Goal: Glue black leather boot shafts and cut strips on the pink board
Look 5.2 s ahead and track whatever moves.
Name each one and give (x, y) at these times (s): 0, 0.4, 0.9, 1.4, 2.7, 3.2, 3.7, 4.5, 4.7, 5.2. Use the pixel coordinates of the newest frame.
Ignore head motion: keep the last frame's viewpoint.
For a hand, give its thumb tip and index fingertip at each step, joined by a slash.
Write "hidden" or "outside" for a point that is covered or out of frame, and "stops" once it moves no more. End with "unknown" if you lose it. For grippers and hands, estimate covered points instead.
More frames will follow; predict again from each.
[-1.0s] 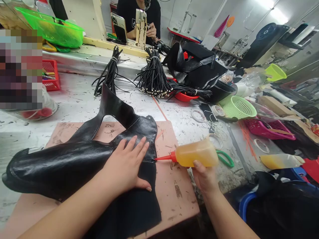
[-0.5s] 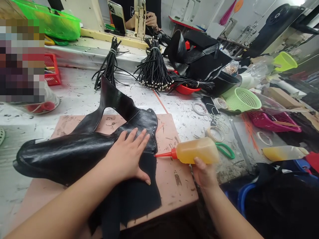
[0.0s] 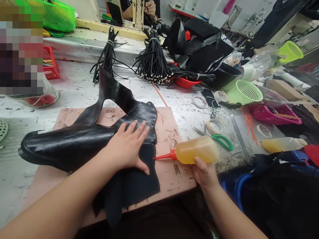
black leather boot upper: (97, 147) (97, 147) (97, 147) (97, 147) (62, 168) (62, 173) (70, 177) (83, 183) (77, 204) (76, 178)
glue bottle with red nozzle: (194, 151) (196, 158) (202, 168) (206, 182) (231, 178) (234, 176) (235, 178) (258, 182) (240, 170) (181, 111)
left hand: (149, 171)/(148, 127) (150, 172)/(148, 127) (150, 171)/(149, 127) (150, 170)/(149, 126) (102, 178)/(101, 164) (140, 166)/(134, 149) unknown
right hand: (194, 156)/(195, 143) (195, 163)/(195, 149) (201, 175)/(201, 163) (208, 190)/(204, 174) (257, 188)/(221, 160) (256, 183)/(228, 163) (257, 188)/(227, 165) (269, 185)/(250, 170) (252, 172)/(238, 159) (179, 115)/(179, 110)

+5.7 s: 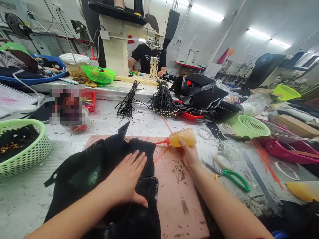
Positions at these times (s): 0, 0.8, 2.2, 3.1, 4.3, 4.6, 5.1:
glue bottle with red nozzle: (181, 139) (182, 142) (189, 165) (194, 181) (211, 216) (213, 220) (212, 218)
right hand: (180, 139)/(182, 136) (180, 143)/(182, 139) (187, 169)/(188, 161) (192, 187)/(193, 170) (208, 228)/(204, 202) (210, 235)/(206, 212) (208, 232)/(208, 208)

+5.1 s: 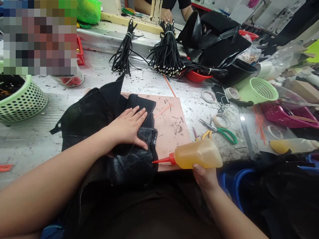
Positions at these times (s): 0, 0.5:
glue bottle with red nozzle: (196, 155) (189, 124)
right hand: (192, 162)/(195, 150) (181, 125)/(192, 116)

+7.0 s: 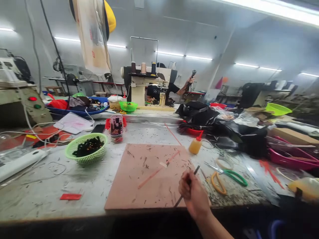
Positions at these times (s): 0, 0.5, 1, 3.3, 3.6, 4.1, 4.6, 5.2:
scissors with green and yellow handles: (222, 175) (222, 175) (229, 178) (225, 169) stops
thin black strip: (188, 185) (176, 188) (166, 191) (165, 199) (158, 193) (166, 187) (167, 187) (163, 183)
thin orange strip: (157, 172) (157, 172) (157, 172) (158, 172) (160, 170) (156, 173) (157, 172) (161, 149)
right hand: (188, 169)/(181, 180) (205, 166)/(202, 163) (233, 183)/(231, 171) (180, 163)/(172, 161) (177, 164)/(171, 162) (165, 162)/(164, 163) (165, 164)/(163, 163) (166, 148)/(165, 148)

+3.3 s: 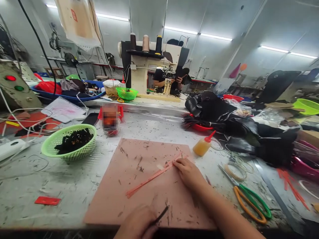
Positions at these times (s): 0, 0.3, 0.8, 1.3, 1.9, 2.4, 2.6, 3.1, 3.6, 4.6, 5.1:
thin black strip: (159, 218) (150, 206) (162, 198) (162, 199) (159, 192) (127, 188) (127, 187) (125, 187) (133, 161) (154, 183) (163, 195)
thin orange strip: (154, 176) (156, 175) (151, 179) (152, 178) (159, 151) (137, 155) (138, 156) (134, 143) (130, 147) (122, 155) (122, 155)
small piece of clear tape: (160, 167) (160, 167) (162, 168) hidden hidden hidden hidden hidden (168, 171) (165, 186) (182, 171)
left hand: (155, 226)/(159, 222) (144, 213)/(147, 203) (157, 205)/(158, 201) (159, 205)/(160, 200) (154, 200)/(157, 198) (135, 164)/(140, 158) (135, 162)/(141, 156) (130, 156)/(132, 155) (137, 158)/(140, 162) (166, 187)/(163, 193) (160, 197)/(160, 205)
right hand: (181, 168)/(171, 164) (177, 169)/(170, 166) (162, 166)/(162, 167) (162, 168)/(161, 168) (166, 149)/(164, 150) (146, 153)/(142, 156) (146, 156)/(145, 157) (179, 165)/(180, 163) (167, 166)/(170, 165) (167, 184)/(170, 187) (181, 169)/(183, 173)

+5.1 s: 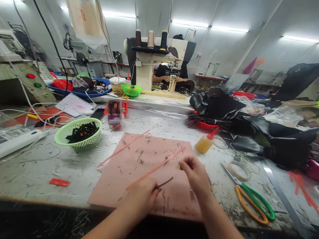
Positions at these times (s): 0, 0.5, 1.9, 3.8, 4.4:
scissors with green and yellow handles: (242, 188) (242, 188) (243, 187) (188, 138) (185, 142)
thin black strip: (160, 185) (165, 189) (161, 184) (152, 178) (151, 177)
small piece of clear tape: (180, 165) (163, 164) stops
left hand: (158, 187)/(157, 194) (156, 191)/(160, 189) (156, 186)/(158, 185) unknown
right hand: (178, 163)/(180, 167) (165, 165)/(165, 166) (234, 193)/(232, 176) (187, 146)/(187, 138) (187, 143)/(188, 141)

